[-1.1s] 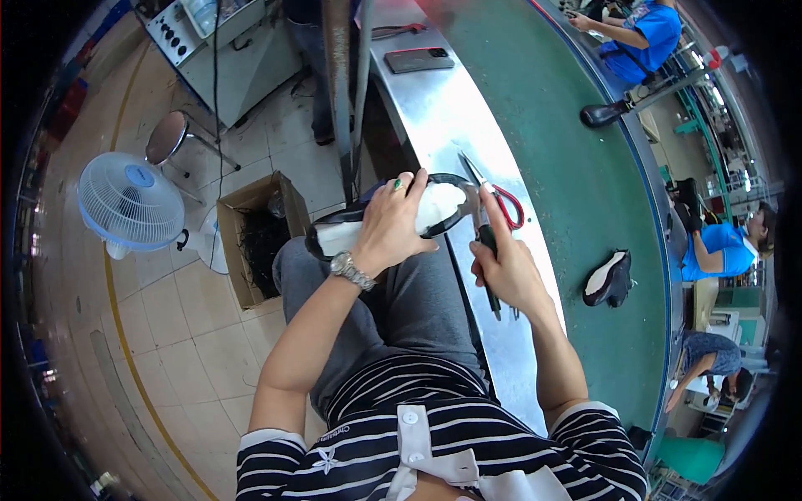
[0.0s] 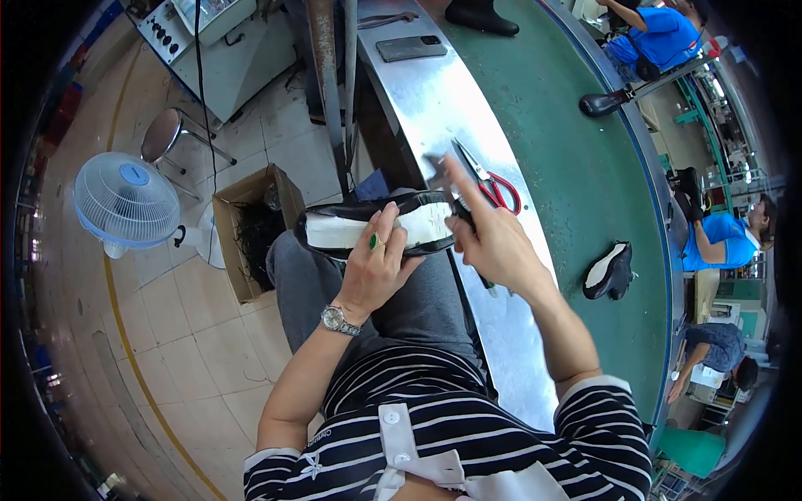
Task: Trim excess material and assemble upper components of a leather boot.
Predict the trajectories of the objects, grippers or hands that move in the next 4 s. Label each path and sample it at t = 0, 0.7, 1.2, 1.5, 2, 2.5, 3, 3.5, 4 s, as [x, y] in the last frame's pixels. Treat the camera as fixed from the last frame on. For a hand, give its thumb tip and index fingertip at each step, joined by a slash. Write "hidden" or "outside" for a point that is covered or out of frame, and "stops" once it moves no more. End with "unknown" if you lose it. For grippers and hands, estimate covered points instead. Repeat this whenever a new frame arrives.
black leather boot with white insole: [378, 227] [379, 230] [372, 261] [316, 288] [349, 291] [360, 285] [355, 295] stops
metal lasting pliers with black handles: [460, 210] [464, 210] [452, 272] [416, 291] [369, 322] [390, 329] [318, 248] [338, 239] [351, 268]
left hand: [416, 258]/[401, 232] [419, 261]/[403, 242] [404, 299]/[376, 282] [298, 294]/[282, 293] [339, 321]/[332, 316] [332, 279]/[343, 252] [343, 283]/[346, 246] [336, 283]/[337, 248] [339, 290]/[336, 254]
right hand: [454, 231]/[452, 164] [453, 239]/[449, 171] [451, 290]/[440, 224] [419, 314]/[405, 268] [397, 334]/[344, 301] [410, 335]/[359, 307] [347, 258]/[289, 231] [362, 255]/[308, 232] [367, 279]/[313, 256]

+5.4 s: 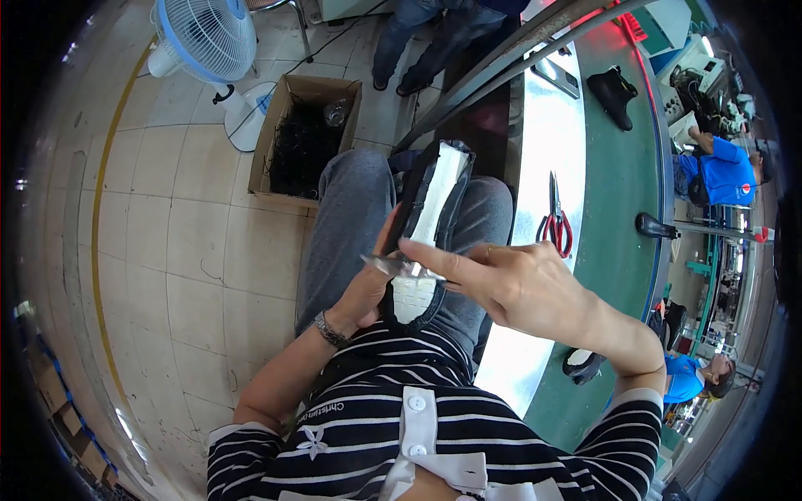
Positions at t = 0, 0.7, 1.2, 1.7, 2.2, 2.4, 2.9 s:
metal lasting pliers with black handles: [436, 273] [428, 272] [450, 289] [415, 324] [429, 301] [436, 282] [468, 183]
left hand: [407, 257]/[394, 214] [410, 281]/[399, 226] [382, 260]/[398, 238] [406, 312]/[399, 276] [412, 322]/[411, 307] [417, 304]/[411, 267] [442, 231]/[423, 196]
right hand: [456, 287]/[413, 243] [438, 284]/[410, 231] [472, 295]/[407, 286] [428, 334]/[376, 311] [437, 319]/[391, 286] [446, 299]/[409, 257] [478, 209]/[458, 157]

